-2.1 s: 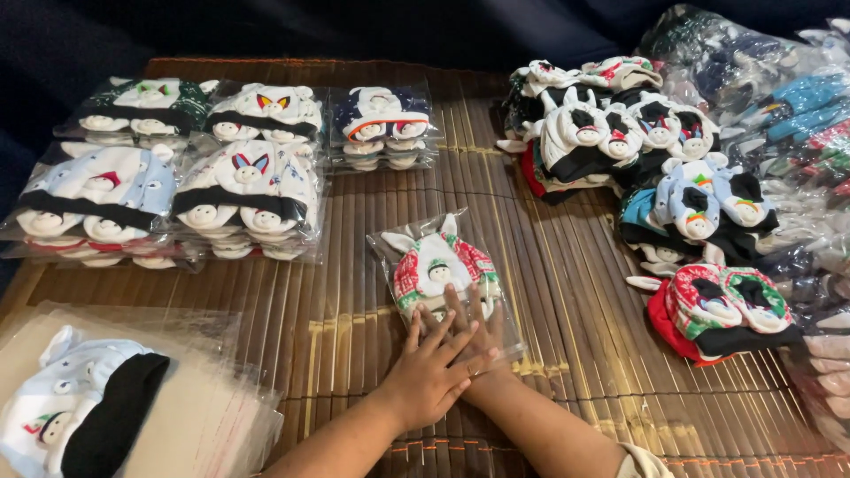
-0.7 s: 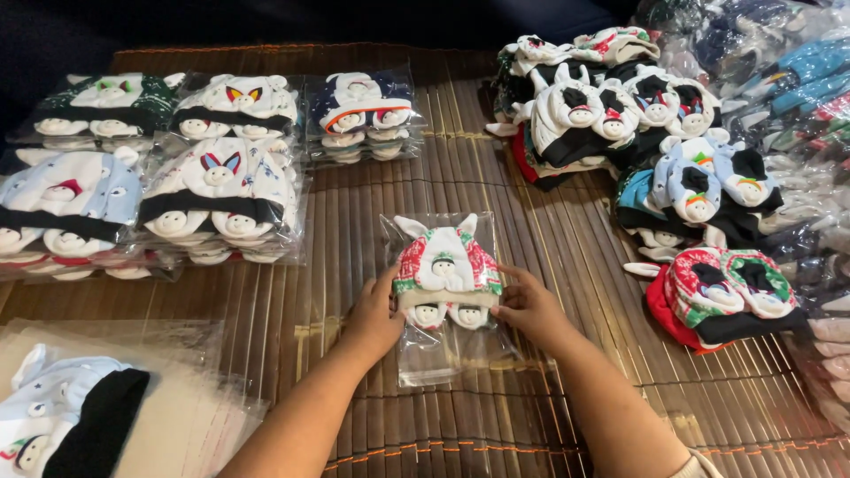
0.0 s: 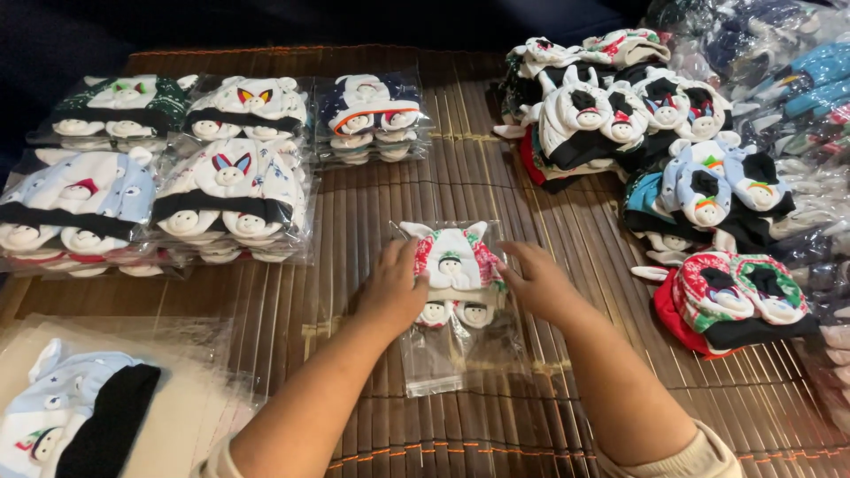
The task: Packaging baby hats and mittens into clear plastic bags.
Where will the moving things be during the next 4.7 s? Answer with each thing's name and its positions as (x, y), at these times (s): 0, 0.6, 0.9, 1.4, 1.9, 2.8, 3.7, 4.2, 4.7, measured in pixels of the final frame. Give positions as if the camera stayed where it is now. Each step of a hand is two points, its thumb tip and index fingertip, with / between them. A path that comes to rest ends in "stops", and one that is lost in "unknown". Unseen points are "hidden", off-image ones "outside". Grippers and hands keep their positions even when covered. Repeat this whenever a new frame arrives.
left hand: (426, 279)/(418, 241) (448, 265)/(431, 228) (447, 269)/(428, 236) (443, 282)/(431, 236) (442, 289)/(427, 241) (418, 319)/(423, 274) (416, 325)/(428, 275) (442, 260)/(430, 223) (439, 269)/(422, 231)
right hand: (499, 274)/(496, 249) (454, 266)/(449, 231) (452, 269)/(446, 237) (451, 269)/(447, 237) (445, 282)/(443, 247) (474, 321)/(466, 282) (481, 328)/(469, 282) (449, 257)/(447, 230) (445, 266)/(444, 237)

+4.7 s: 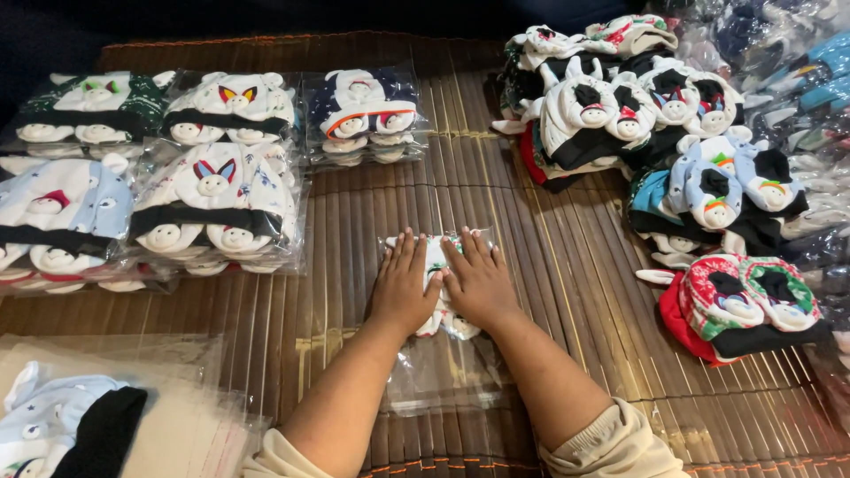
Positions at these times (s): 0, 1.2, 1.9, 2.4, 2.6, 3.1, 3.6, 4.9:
left hand: (440, 277)/(422, 238) (387, 323)/(386, 323) (384, 327)/(379, 324) (510, 293)/(512, 275) (510, 290)/(506, 265) (405, 301)/(396, 282) (387, 347)/(387, 345) (392, 345)/(391, 340)
right hand: (446, 274)/(445, 242) (513, 319)/(512, 322) (517, 323)/(518, 321) (516, 332)/(516, 331) (517, 331)/(517, 335) (511, 334)/(514, 335) (512, 341)/(511, 339) (510, 342)/(510, 338)

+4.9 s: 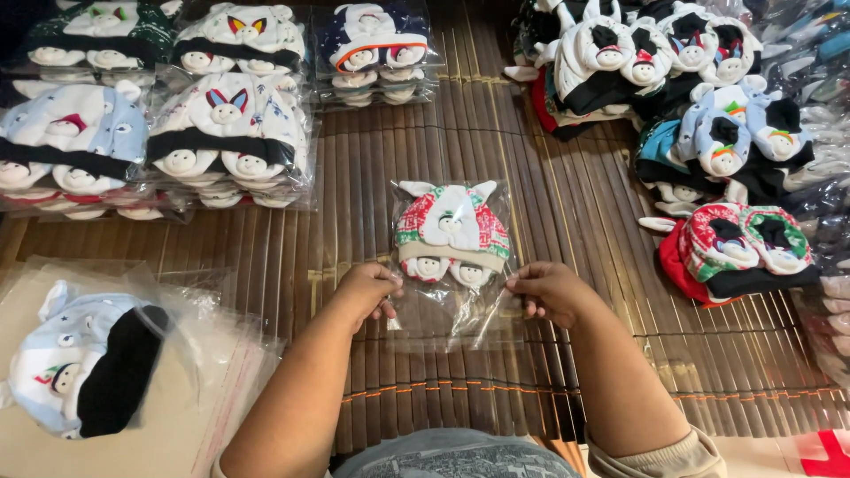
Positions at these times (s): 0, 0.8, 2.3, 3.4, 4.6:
left hand: (397, 284)/(396, 281) (398, 287)/(398, 286) (397, 299)/(406, 290) (396, 277)/(390, 276) (394, 206)/(387, 188)
right hand: (512, 284)/(513, 281) (517, 287)/(516, 285) (521, 280)/(518, 277) (522, 278)/(527, 277) (506, 208)/(517, 199)

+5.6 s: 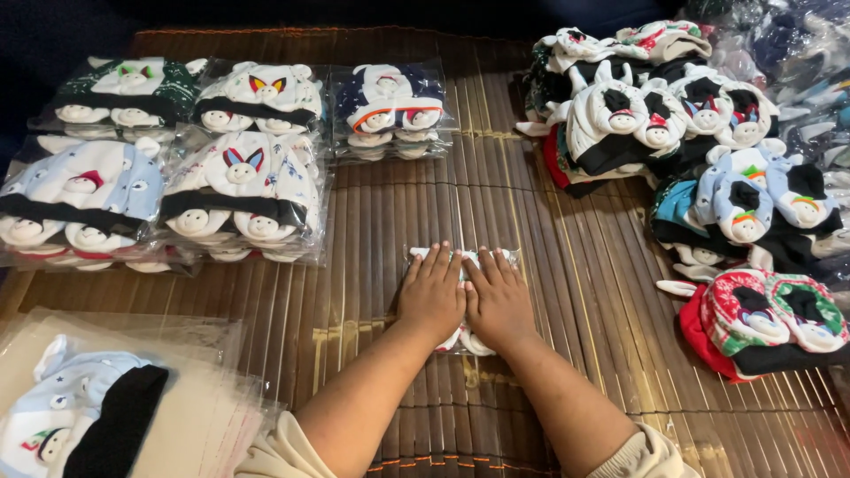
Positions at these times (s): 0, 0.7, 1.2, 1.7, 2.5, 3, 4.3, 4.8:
clear bag with red-green hat and mitten set: (462, 300) (463, 298) (461, 302) (461, 302) (461, 297) (457, 286) (387, 209) (386, 203)
left hand: (461, 287)/(458, 253) (458, 287)/(457, 252) (457, 289)/(455, 253) (459, 288)/(449, 245) (396, 314)/(390, 326) (409, 285)/(398, 270) (442, 240)/(432, 203) (496, 300)/(487, 259)
right hand: (470, 287)/(465, 260) (469, 287)/(467, 261) (468, 289)/(464, 259) (467, 286)/(467, 256) (457, 360)/(454, 297) (470, 359)/(480, 294) (481, 345)/(499, 299) (500, 322)/(512, 295)

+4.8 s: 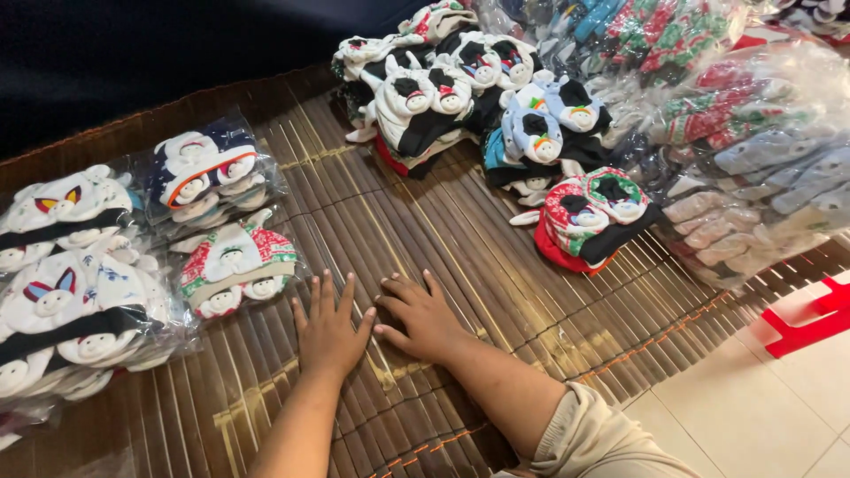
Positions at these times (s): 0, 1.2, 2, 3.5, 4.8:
red-green eared hat with black brim: (596, 218) (599, 219) (570, 217) (382, 330) (374, 350)
red patterned baby mitten: (575, 210) (575, 211) (554, 210) (355, 331) (271, 371)
green patterned baby mitten: (616, 194) (617, 191) (591, 186) (399, 311) (434, 293)
left hand: (373, 312)/(351, 278) (370, 315)/(348, 281) (367, 316)/(346, 283) (335, 322)/(330, 302) (285, 415)/(273, 375)
right hand: (377, 332)/(380, 302) (612, 207)/(670, 208) (570, 212)/(613, 174) (405, 353)/(419, 298) (457, 333)/(425, 303)

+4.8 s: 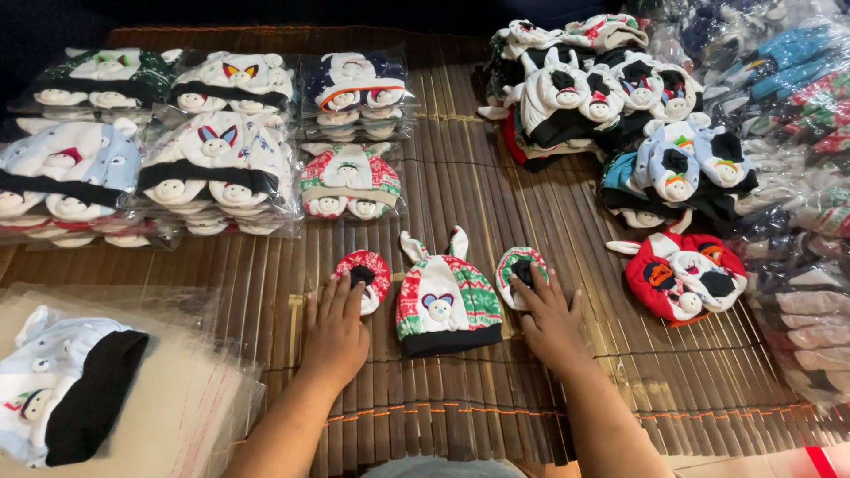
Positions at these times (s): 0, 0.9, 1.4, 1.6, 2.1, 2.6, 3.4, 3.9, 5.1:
red-green eared hat with black brim: (448, 303) (445, 297) (454, 255) (452, 207) (439, 288) (433, 293) (422, 288) (435, 290) (449, 290)
green patterned baby mitten: (522, 276) (523, 276) (523, 276) (523, 276) (523, 276) (523, 276) (523, 276) (523, 273) (559, 271)
left hand: (357, 323)/(361, 285) (415, 329)/(414, 304) (409, 260)/(413, 235) (392, 232)/(408, 202) (400, 321)/(417, 290) (432, 335)/(442, 300) (437, 336)/(447, 303) (431, 336)/(447, 304) (450, 286)/(452, 274)
right hand: (530, 321)/(511, 281) (500, 337)/(481, 316) (519, 261)/(498, 245) (523, 229)/(498, 210) (498, 320)/(465, 293) (438, 272)/(441, 238) (392, 260)/(392, 238) (483, 288)/(471, 255) (567, 288)/(576, 269)

